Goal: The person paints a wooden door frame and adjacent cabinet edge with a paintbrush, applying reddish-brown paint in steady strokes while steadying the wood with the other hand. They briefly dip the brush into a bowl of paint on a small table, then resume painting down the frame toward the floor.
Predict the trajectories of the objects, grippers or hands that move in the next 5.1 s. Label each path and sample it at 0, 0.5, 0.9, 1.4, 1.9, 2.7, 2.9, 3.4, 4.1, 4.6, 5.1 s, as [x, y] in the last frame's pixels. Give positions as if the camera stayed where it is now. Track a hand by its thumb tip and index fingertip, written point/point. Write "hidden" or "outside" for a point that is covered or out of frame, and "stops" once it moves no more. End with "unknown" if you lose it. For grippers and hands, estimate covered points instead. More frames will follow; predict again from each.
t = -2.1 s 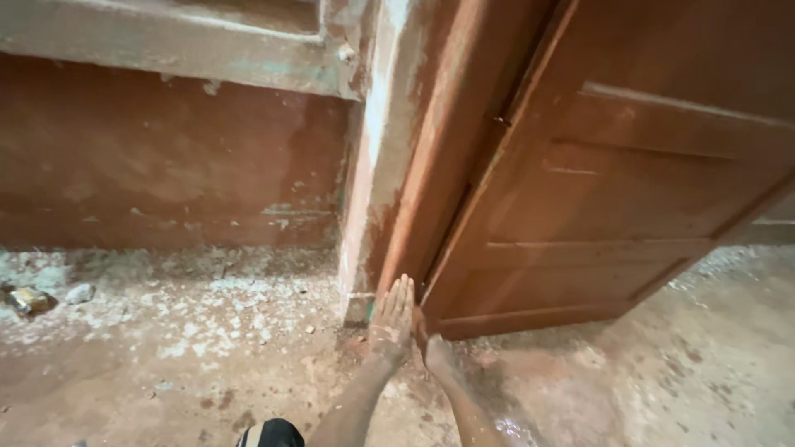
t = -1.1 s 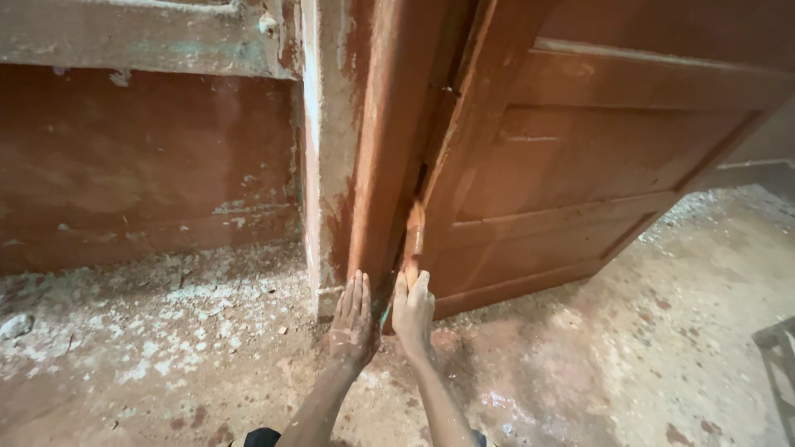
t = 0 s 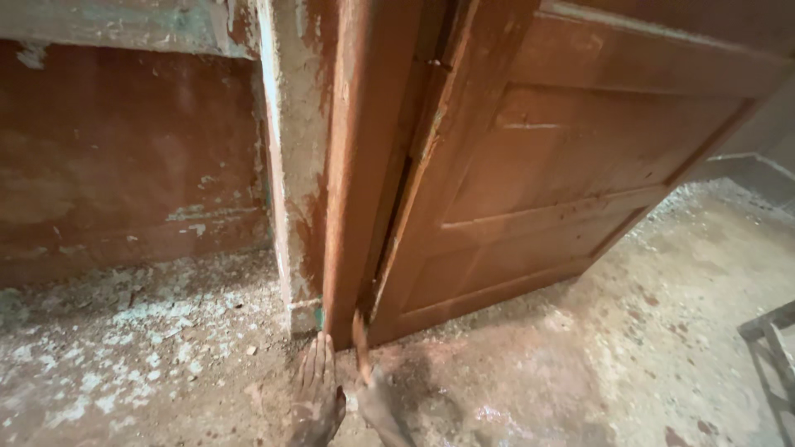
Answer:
paintbrush coated in reddish-brown paint: [361, 348] [379, 280] [372, 295] [374, 260] [457, 25] outside outside hidden hidden hidden hidden
left hand: [338, 369]/[329, 321] [342, 349]/[327, 302] [362, 308]/[338, 253] [408, 267]/[386, 196] [349, 187]/[309, 72] outside unknown
right hand: [350, 342]/[378, 333] [351, 324]/[374, 320] [367, 293]/[386, 290] [388, 263]/[406, 249] [448, 109]/[478, 114] outside unknown

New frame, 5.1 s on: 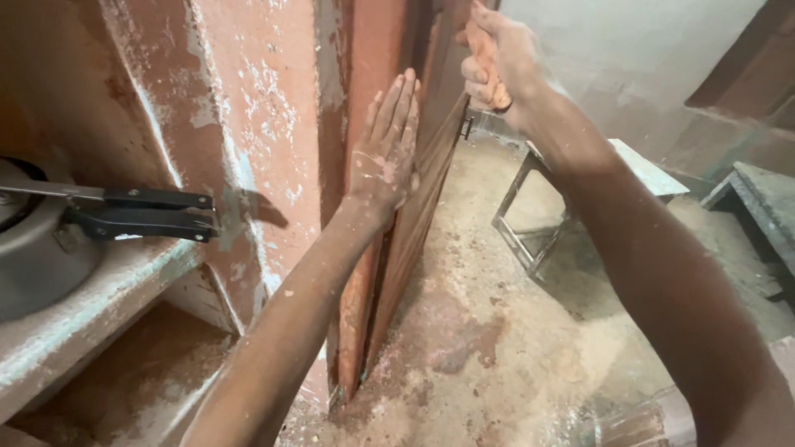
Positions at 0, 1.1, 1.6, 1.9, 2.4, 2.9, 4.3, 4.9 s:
paintbrush coated in reddish-brown paint: [482, 47] [439, 183] [415, 212] [444, 158] [416, 222] [404, 218] [608, 178] [623, 160]
left hand: [403, 160]/[409, 86] [423, 171]/[420, 118] [412, 247]/[394, 210] [408, 251]/[393, 215] [399, 260]/[385, 222] [404, 256]/[384, 219] [575, 200]/[550, 188] [618, 180]/[603, 160]
right hand: [481, 16]/[458, 51] [442, 154]/[433, 171] [421, 204]/[421, 221] [461, 178]/[451, 175] [431, 227]/[422, 237] [419, 226]/[408, 231] [618, 196]/[614, 198] [631, 169]/[632, 171]

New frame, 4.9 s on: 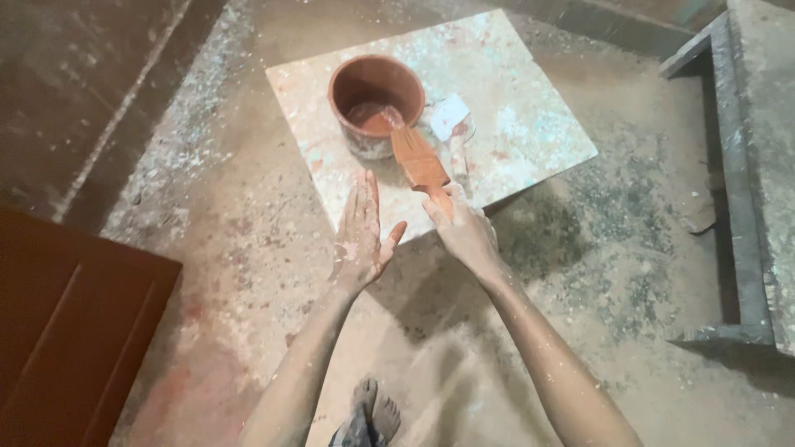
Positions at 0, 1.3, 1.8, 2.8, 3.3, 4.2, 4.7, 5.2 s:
paintbrush coated in reddish-brown paint: [421, 165] [366, 137] [362, 133] [370, 130] [388, 115] outside outside hidden
left hand: [403, 227]/[365, 177] [391, 181]/[356, 121] [389, 179]/[357, 121] [383, 180]/[353, 123] [377, 195]/[348, 134] outside unknown
right hand: [427, 202]/[444, 190] [384, 130]/[380, 123] [371, 134]/[372, 132] [367, 134]/[370, 132] [410, 126]/[409, 114] outside outside unknown

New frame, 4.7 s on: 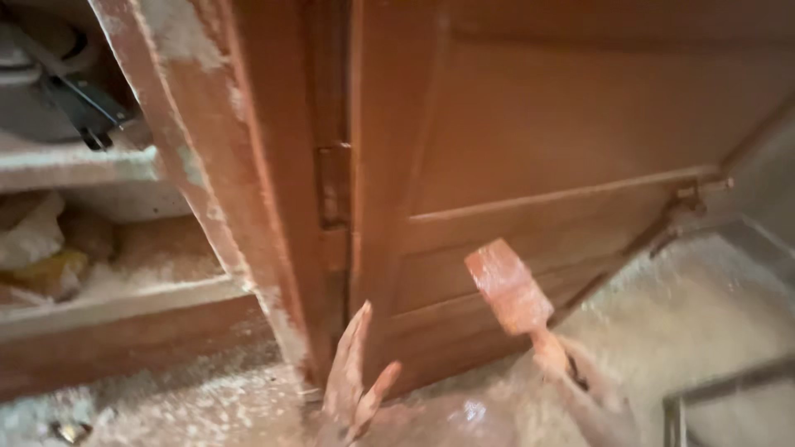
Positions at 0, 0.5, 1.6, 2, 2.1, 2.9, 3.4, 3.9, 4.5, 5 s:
paintbrush coated in reddish-brown paint: [515, 298] [354, 263] [381, 198] [377, 209] [366, 258] [364, 307] [388, 211] [360, 347] [339, 310] [365, 172]
left hand: [396, 369]/[363, 310] [321, 286]/[283, 207] [339, 291]/[332, 211] [336, 287]/[334, 212] [335, 292]/[338, 217] [325, 332]/[318, 259] [330, 326]/[317, 257] [321, 333]/[313, 265] [306, 333]/[290, 266] [329, 320]/[322, 247]
right hand: [542, 363]/[545, 335] [367, 325]/[389, 289] [392, 231]/[411, 222] [379, 260]/[400, 233] [366, 298]/[386, 268] [363, 359]/[368, 325] [396, 282]/[406, 255] [358, 377]/[371, 344] [332, 346]/[346, 323] [377, 253]/[386, 216]

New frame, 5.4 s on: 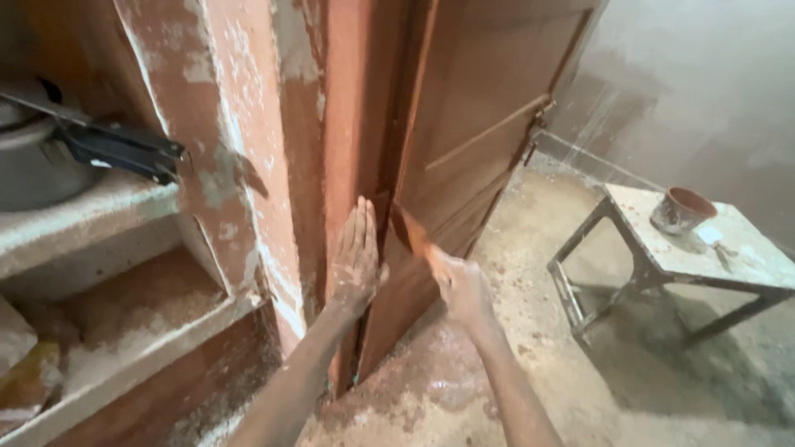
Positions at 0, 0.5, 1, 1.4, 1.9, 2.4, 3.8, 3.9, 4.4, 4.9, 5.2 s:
paintbrush coated in reddish-brown paint: [416, 237] [433, 248] [433, 261] [423, 259] [415, 213] [384, 252] [388, 283] [397, 251] [393, 247] [381, 298] [404, 172]
small wooden swivel door-stop block: [381, 209] [378, 200] [381, 212] [370, 221] stops
left hand: [380, 262]/[367, 204] [401, 227]/[385, 179] [403, 224]/[405, 190] [378, 283]/[367, 233] [372, 298]/[338, 245] [360, 304]/[329, 253] [381, 296]/[352, 250] [379, 300]/[349, 253] [381, 318]/[349, 279] [375, 318]/[350, 288] [375, 273]/[344, 231]
right hand: [438, 267]/[427, 242] [447, 276]/[443, 248] [451, 291]/[450, 265] [441, 288]/[436, 261] [440, 257]/[438, 231] [408, 281]/[402, 259] [410, 295]/[391, 275] [415, 267]/[399, 247] [413, 272]/[403, 250] [402, 307]/[382, 290] [434, 208]/[424, 181]

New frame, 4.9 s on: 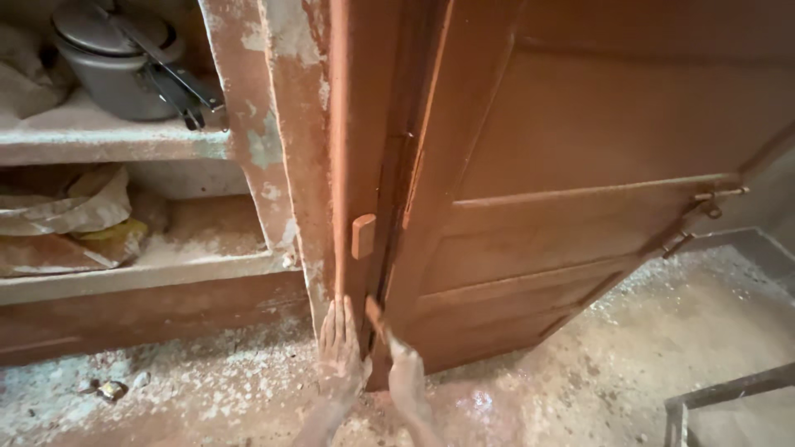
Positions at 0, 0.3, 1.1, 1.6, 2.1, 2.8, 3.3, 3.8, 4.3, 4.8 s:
paintbrush coated in reddish-brown paint: [378, 320] [406, 196] [424, 69] [422, 195] [434, 143] [457, 41] [464, 58] [427, 177] [405, 249] [384, 260]
left hand: [362, 337]/[342, 294] [374, 292]/[349, 234] [388, 215]/[361, 135] [389, 160]/[371, 75] [374, 144]/[360, 43] [400, 134]/[389, 54] [431, 106]/outside [400, 158]/[386, 47] [370, 288]/[367, 218] [373, 306]/[365, 238]
right hand: [394, 342]/[382, 313] [431, 251]/[425, 215] [456, 122]/[442, 95] [448, 213]/[437, 191] outside [496, 96]/[493, 85] [488, 98]/[495, 90] unknown

